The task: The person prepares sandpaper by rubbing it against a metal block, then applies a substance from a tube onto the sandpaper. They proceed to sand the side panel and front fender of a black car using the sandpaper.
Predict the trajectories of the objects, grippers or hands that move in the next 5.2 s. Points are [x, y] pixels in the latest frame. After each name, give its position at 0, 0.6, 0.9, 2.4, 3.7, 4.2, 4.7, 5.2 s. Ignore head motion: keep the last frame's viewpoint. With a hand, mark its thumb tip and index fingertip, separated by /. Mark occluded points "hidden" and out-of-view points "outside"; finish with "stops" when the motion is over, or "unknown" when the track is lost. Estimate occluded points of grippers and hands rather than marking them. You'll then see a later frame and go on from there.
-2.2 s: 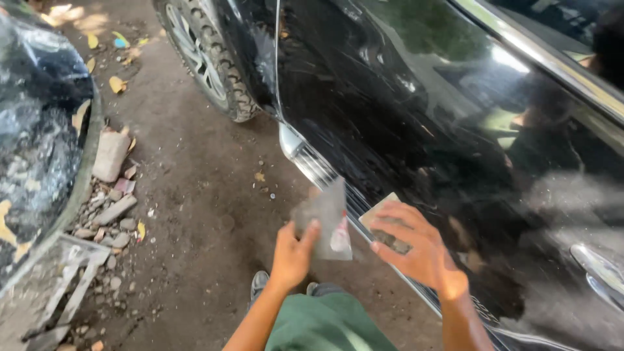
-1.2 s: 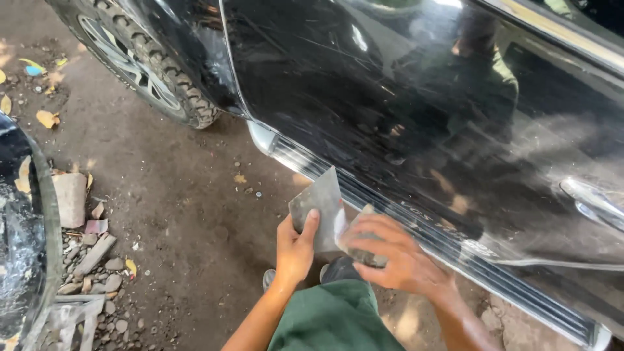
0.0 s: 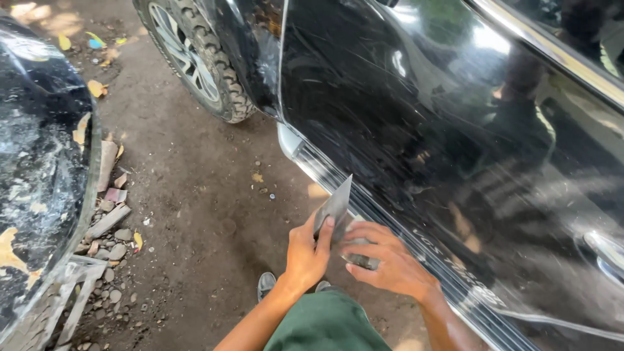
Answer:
wide metal putty plate with pink filler: [334, 209] [317, 210] [312, 206] [313, 209] [351, 213] [354, 196] [361, 209] [368, 209]
small metal putty spreader: [359, 246] [367, 230] [349, 242] [387, 216] [419, 222] [385, 240] [424, 231] [402, 242]
left hand: [330, 219]/[332, 205] [311, 211]/[315, 207] [309, 212]/[313, 204] [305, 207]/[311, 203] [342, 214]/[346, 210] [348, 207]/[349, 199] [353, 205]/[359, 207] [363, 210]/[366, 211]
right hand: [351, 269]/[345, 252] [369, 246]/[367, 224] [351, 261]/[341, 238] [369, 244]/[366, 225] [394, 249]/[396, 230] [371, 261]/[371, 241] [403, 250]/[410, 234] [387, 264]/[387, 245]

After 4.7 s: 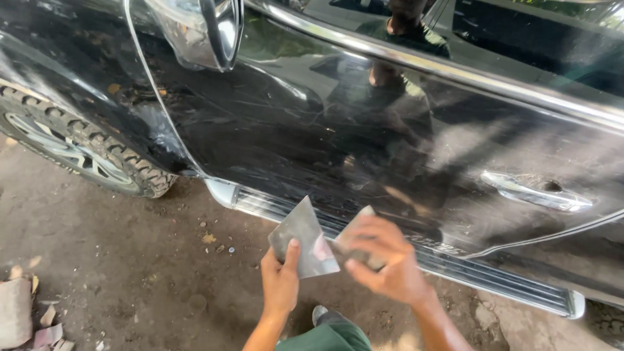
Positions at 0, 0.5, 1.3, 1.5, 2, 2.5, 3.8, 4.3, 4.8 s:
wide metal putty plate with pink filler: [303, 242] [310, 238] [315, 243] [324, 247] [322, 250] [301, 244] [271, 255] [277, 255] [269, 254]
small metal putty spreader: [361, 240] [348, 258] [359, 259] [367, 261] [389, 261] [350, 272] [312, 260] [324, 250] [303, 261]
left hand: [293, 242]/[301, 240] [305, 243]/[309, 240] [308, 246]/[313, 242] [317, 246]/[322, 243] [311, 247]/[319, 244] [296, 254]/[296, 245] [259, 254]/[267, 244] [268, 255]/[275, 250] [261, 256]/[266, 242]
right hand: [351, 266]/[350, 249] [343, 286]/[336, 268] [349, 289]/[345, 270] [350, 289]/[346, 271] [373, 290]/[369, 270] [344, 300]/[335, 284] [312, 288]/[303, 268] [319, 288]/[308, 270] [307, 295]/[299, 275]

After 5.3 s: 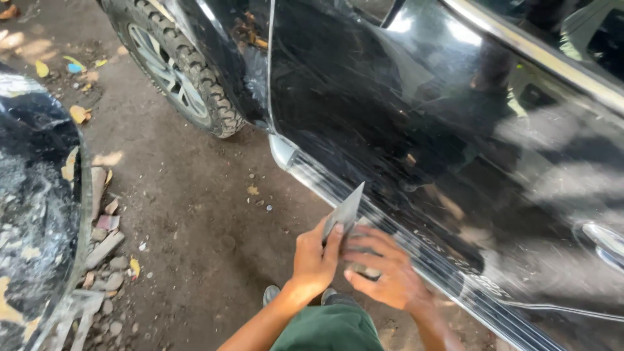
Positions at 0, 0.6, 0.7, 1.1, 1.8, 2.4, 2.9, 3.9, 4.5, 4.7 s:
wide metal putty plate with pink filler: [344, 213] [330, 229] [329, 222] [346, 222] [334, 229] [368, 145] [257, 208] [231, 204] [190, 112] [188, 86]
small metal putty spreader: [364, 253] [382, 253] [406, 239] [385, 246] [386, 255] [221, 284] [288, 227] [266, 212] [224, 87] [217, 47]
left hand: [339, 228]/[341, 212] [319, 220]/[326, 216] [320, 219]/[326, 213] [341, 224]/[345, 225] [323, 220]/[330, 217] [340, 137]/[362, 131] [253, 221]/[255, 203] [223, 206]/[233, 204] [174, 110]/[184, 108] [176, 85]/[180, 85]
right hand: [351, 270]/[349, 254] [369, 279]/[367, 258] [385, 270]/[383, 251] [372, 273]/[370, 254] [374, 275]/[369, 251] [223, 317]/[211, 292] [284, 246]/[278, 226] [270, 228]/[254, 210] [226, 117]/[215, 97] [209, 75]/[200, 57]

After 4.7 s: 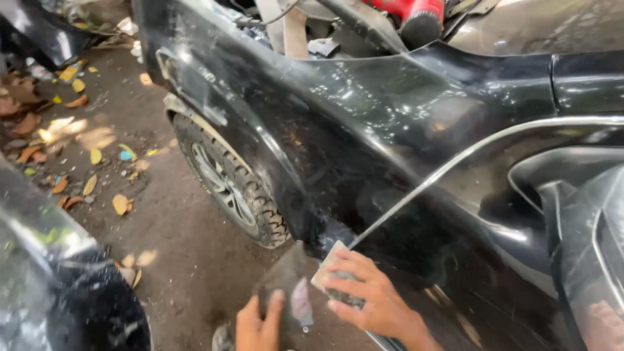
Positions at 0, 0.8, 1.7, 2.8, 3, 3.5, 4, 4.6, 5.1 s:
wide metal putty plate with pink filler: [287, 291] [296, 203] [285, 142] [293, 98] [282, 104] [274, 114] stops
small metal putty spreader: [339, 276] [315, 213] hidden [353, 118] [439, 75] [437, 91] [444, 69] [446, 66] [441, 75]
left hand: [276, 294]/[276, 285] [290, 195]/[299, 197] [279, 131]/[294, 142] [292, 87]/[302, 101] [280, 94]/[291, 107] [272, 104]/[284, 117] [269, 110]/[280, 121] [269, 103]/[279, 115] [268, 108]/[279, 120]
right hand: [329, 312]/[320, 290] [299, 242]/[302, 223] [426, 154]/[475, 91] [325, 128]/[335, 115] [408, 92]/[430, 82] [410, 101]/[433, 90] [415, 83]/[440, 69] [418, 79]/[444, 67] [410, 85]/[439, 79]

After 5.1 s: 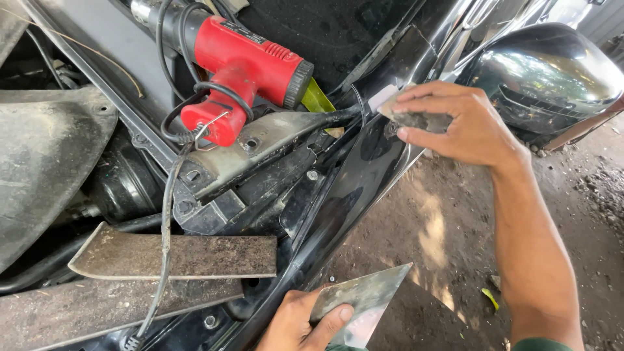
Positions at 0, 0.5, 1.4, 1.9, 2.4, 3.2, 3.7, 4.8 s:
wide metal putty plate with pink filler: [360, 303] [361, 302] [331, 271] [334, 272] [352, 258] [332, 297] [330, 302] [352, 275]
small metal putty spreader: [411, 111] [414, 137] [413, 120] [428, 151] [435, 251] [404, 97] [433, 136] [419, 100]
left hand: [348, 310]/[352, 294] [349, 310]/[355, 293] [322, 279]/[321, 269] [333, 282]/[333, 267] [336, 255]/[342, 245] [321, 303]/[323, 293] [323, 309]/[323, 297] [348, 284]/[342, 274]
right hand: [402, 139]/[397, 112] [405, 165]/[402, 140] [405, 153]/[400, 118] [421, 177]/[417, 148] [428, 298]/[424, 281] [400, 122]/[394, 100] [422, 171]/[419, 140] [416, 127]/[411, 94]

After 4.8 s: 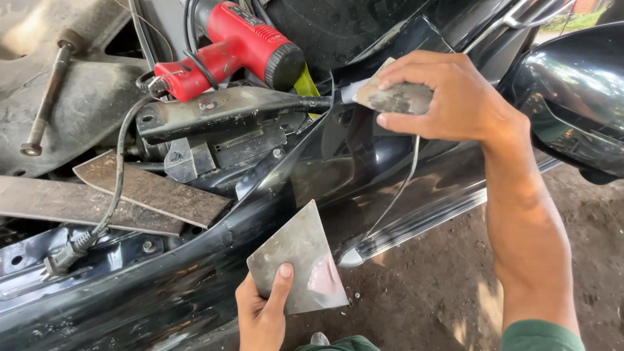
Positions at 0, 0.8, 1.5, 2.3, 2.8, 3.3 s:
wide metal putty plate with pink filler: [298, 262] [305, 242] [247, 251] [248, 262] [283, 219] [278, 224]
small metal putty spreader: [392, 92] [395, 241] [450, 154] [384, 133] [337, 261] [391, 218]
left hand: [286, 266]/[292, 259] [286, 233]/[294, 221] [230, 252]/[242, 242] [235, 265]/[244, 252] [273, 225]/[281, 215] [262, 232]/[271, 221]
right hand: [386, 121]/[385, 85] [396, 286]/[381, 267] [441, 163]/[442, 127] [413, 142]/[386, 115] [351, 281]/[325, 262] [404, 255]/[375, 217]

